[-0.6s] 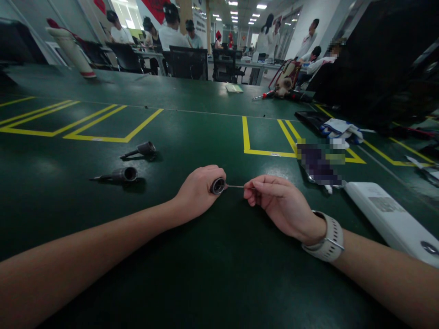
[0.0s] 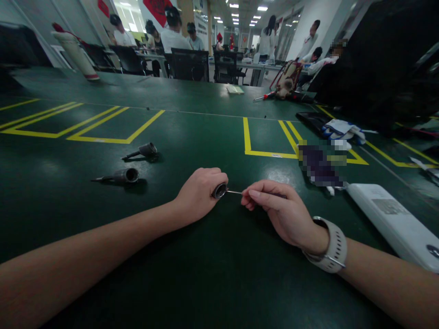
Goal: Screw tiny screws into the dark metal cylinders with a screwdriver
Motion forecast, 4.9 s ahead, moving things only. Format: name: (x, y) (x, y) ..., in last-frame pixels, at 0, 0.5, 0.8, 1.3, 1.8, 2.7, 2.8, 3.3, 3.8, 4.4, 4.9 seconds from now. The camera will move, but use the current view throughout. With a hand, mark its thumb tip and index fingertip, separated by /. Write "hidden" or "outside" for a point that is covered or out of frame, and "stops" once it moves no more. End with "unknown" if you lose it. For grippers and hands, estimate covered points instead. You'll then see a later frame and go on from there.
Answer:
purple-handled screwdriver: (257, 195) (253, 191) (252, 192) (257, 191) (248, 212) (251, 191) (255, 192) (253, 193) (261, 191) (268, 196) (253, 206)
dark metal cylinder: (219, 191) (214, 189) (212, 186) (210, 182) (216, 191) (215, 191) (213, 190) (213, 189) (212, 183) (213, 187) (214, 189)
left hand: (221, 188)/(221, 193) (216, 189)/(217, 193) (216, 186)/(214, 189) (218, 185)/(214, 187) (216, 189)/(217, 193) (216, 190)/(218, 194) (216, 190)/(218, 192) (217, 189)/(216, 192) (218, 184)/(215, 187) (223, 189)/(220, 190) (224, 189)/(217, 191)
right hand: (250, 193)/(245, 194) (250, 188)/(246, 191) (251, 188)/(248, 191) (252, 190)/(246, 195) (239, 216)/(230, 216) (248, 190)/(244, 195) (248, 193)/(241, 196) (251, 191)/(248, 197) (254, 187)/(253, 194) (259, 195)/(255, 203) (242, 211)/(236, 215)

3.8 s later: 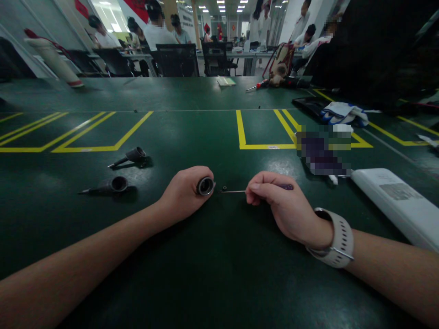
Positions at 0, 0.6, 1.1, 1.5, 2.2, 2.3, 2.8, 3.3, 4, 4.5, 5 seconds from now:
purple-handled screwdriver: (257, 190) (263, 197) (247, 209) (248, 212) (247, 211) (249, 206) (252, 194) (246, 189) (251, 194) (250, 190) (250, 196)
dark metal cylinder: (205, 186) (206, 189) (208, 192) (209, 193) (210, 194) (212, 196) (209, 193) (209, 192) (212, 196) stops
left hand: (212, 185)/(208, 189) (217, 191)/(214, 192) (218, 191)/(211, 193) (210, 191)/(211, 193) (209, 192)/(210, 196) stops
right hand: (248, 187)/(248, 195) (252, 197)/(248, 207) (235, 216)/(229, 221) (237, 220)/(229, 225) (236, 214)/(228, 218) (236, 211)/(230, 217) (240, 199)/(234, 204) (242, 186)/(239, 193) (236, 199)/(234, 207) (238, 193)/(236, 201) (236, 202)/(232, 208)

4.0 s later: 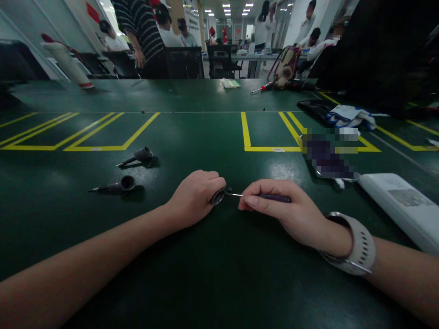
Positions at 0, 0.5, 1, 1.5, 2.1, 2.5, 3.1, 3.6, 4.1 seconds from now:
purple-handled screwdriver: (259, 196) (257, 192) (257, 197) (252, 186) (256, 187) (256, 187) (256, 192) (260, 190) (263, 183)
dark metal cylinder: (217, 196) (218, 197) (218, 196) (213, 185) stops
left hand: (214, 192)/(217, 198) (215, 192)/(218, 198) (215, 190)/(215, 197) (214, 187)/(217, 190) (223, 186)/(216, 188) (224, 188)/(217, 189) (226, 189)/(217, 189) (226, 190)/(217, 189) (234, 199)/(220, 189)
right hand: (243, 200)/(241, 207) (245, 194)/(243, 202) (243, 203)/(239, 208) (250, 184)/(246, 189) (253, 184)/(252, 192) (251, 187)/(244, 191) (251, 192)/(246, 199) (256, 189)/(256, 198) (257, 180)/(257, 187)

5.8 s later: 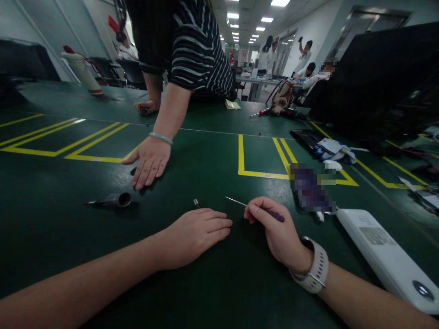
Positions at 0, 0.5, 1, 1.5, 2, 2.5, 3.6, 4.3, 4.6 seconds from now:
purple-handled screwdriver: (256, 208) (257, 211) (254, 215) (245, 215) (193, 212) (203, 189) (258, 136) (233, 153) (223, 196)
dark metal cylinder: (198, 207) (197, 207) (196, 207) (204, 234) (196, 239) hidden hidden (247, 171) (247, 171)
dark metal cylinder: (116, 200) (116, 200) (116, 200) (116, 200) (119, 201) (125, 203) (129, 204) hidden hidden
left hand: (220, 236)/(231, 236) (218, 237)/(231, 234) (219, 237)/(231, 236) (205, 214)/(219, 202) (131, 215)/(139, 188) (135, 209)/(133, 208) (138, 208)/(137, 208) (222, 256)/(218, 257) (233, 266)/(226, 254)
right hand: (248, 205)/(245, 212) (249, 211)/(247, 217) (244, 213)/(242, 221) (232, 218)/(223, 214) (184, 253)/(180, 233) (205, 204)/(198, 205) (250, 149)/(251, 143) (223, 151)/(221, 149) (209, 196)/(215, 195)

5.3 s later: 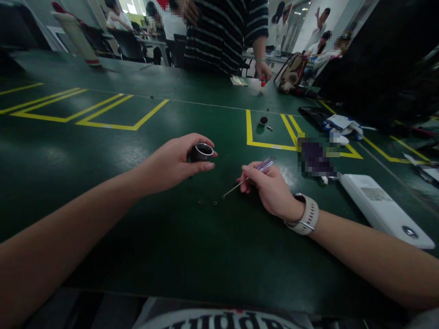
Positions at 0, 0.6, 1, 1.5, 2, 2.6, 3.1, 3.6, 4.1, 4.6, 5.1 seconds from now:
purple-handled screwdriver: (250, 177) (250, 178) (257, 182) (243, 203) (241, 208) (238, 209) (247, 184) (235, 217) (244, 214) (241, 213) (248, 187)
dark metal cylinder: (200, 153) (205, 157) (208, 165) (211, 172) (210, 176) (211, 178) (206, 172) (207, 172) (209, 176) (209, 180) (201, 167)
tiny screw: (223, 196) (218, 191) (214, 170) hidden hidden hidden hidden hidden hidden hidden hidden
tiny screw: (215, 203) (215, 203) (215, 203) (215, 203) (215, 203) (215, 203) (215, 203) (212, 202) (215, 178) hidden hidden
left hand: (214, 168)/(213, 150) (211, 168)/(214, 151) (213, 172)/(218, 157) (218, 174)/(221, 163) (217, 174)/(220, 167) (218, 176)/(222, 169) (213, 172)/(217, 162) (215, 171)/(219, 161) (218, 175)/(223, 165) (220, 177)/(225, 170) (213, 167)/(212, 156)
right hand: (242, 167)/(243, 180) (239, 171)/(238, 182) (247, 183)/(239, 184) (229, 205)/(222, 202) (226, 208)/(221, 208) (225, 209)/(221, 211) (232, 179)/(234, 189) (221, 215)/(224, 222) (229, 209)/(229, 212) (225, 207)/(225, 209) (235, 185)/(234, 192)

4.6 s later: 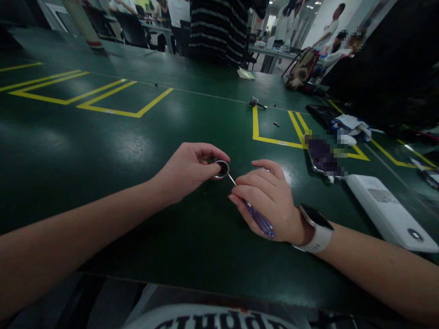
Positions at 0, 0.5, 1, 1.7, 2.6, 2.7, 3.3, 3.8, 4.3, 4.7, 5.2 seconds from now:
purple-handled screwdriver: (249, 206) (259, 179) (240, 188) (261, 198) (252, 197) (251, 196) (273, 170) (256, 186) (262, 182) (258, 185) (253, 175)
dark metal cylinder: (220, 169) (212, 154) (214, 153) (218, 158) (220, 168) (220, 167) (216, 170) (212, 167) (212, 172) (216, 173) (212, 171)
tiny screw: (204, 194) (204, 194) (204, 194) (220, 172) hidden hidden hidden hidden hidden hidden hidden
left hand: (228, 168)/(232, 162) (221, 157)/(220, 147) (221, 157)/(219, 144) (221, 161)/(223, 150) (225, 166)/(228, 161) (226, 166)/(228, 161) (218, 179)/(222, 168) (227, 172)/(217, 172) (225, 172)/(218, 176) stops
right hand: (233, 199)/(233, 201) (245, 176)/(243, 184) (227, 188)/(226, 195) (246, 197)/(240, 201) (236, 193)/(234, 192) (236, 193)/(232, 191) (263, 165)/(255, 173) (244, 188)/(240, 186) (246, 180)/(238, 182) (244, 183)/(236, 186) (249, 171)/(243, 174)

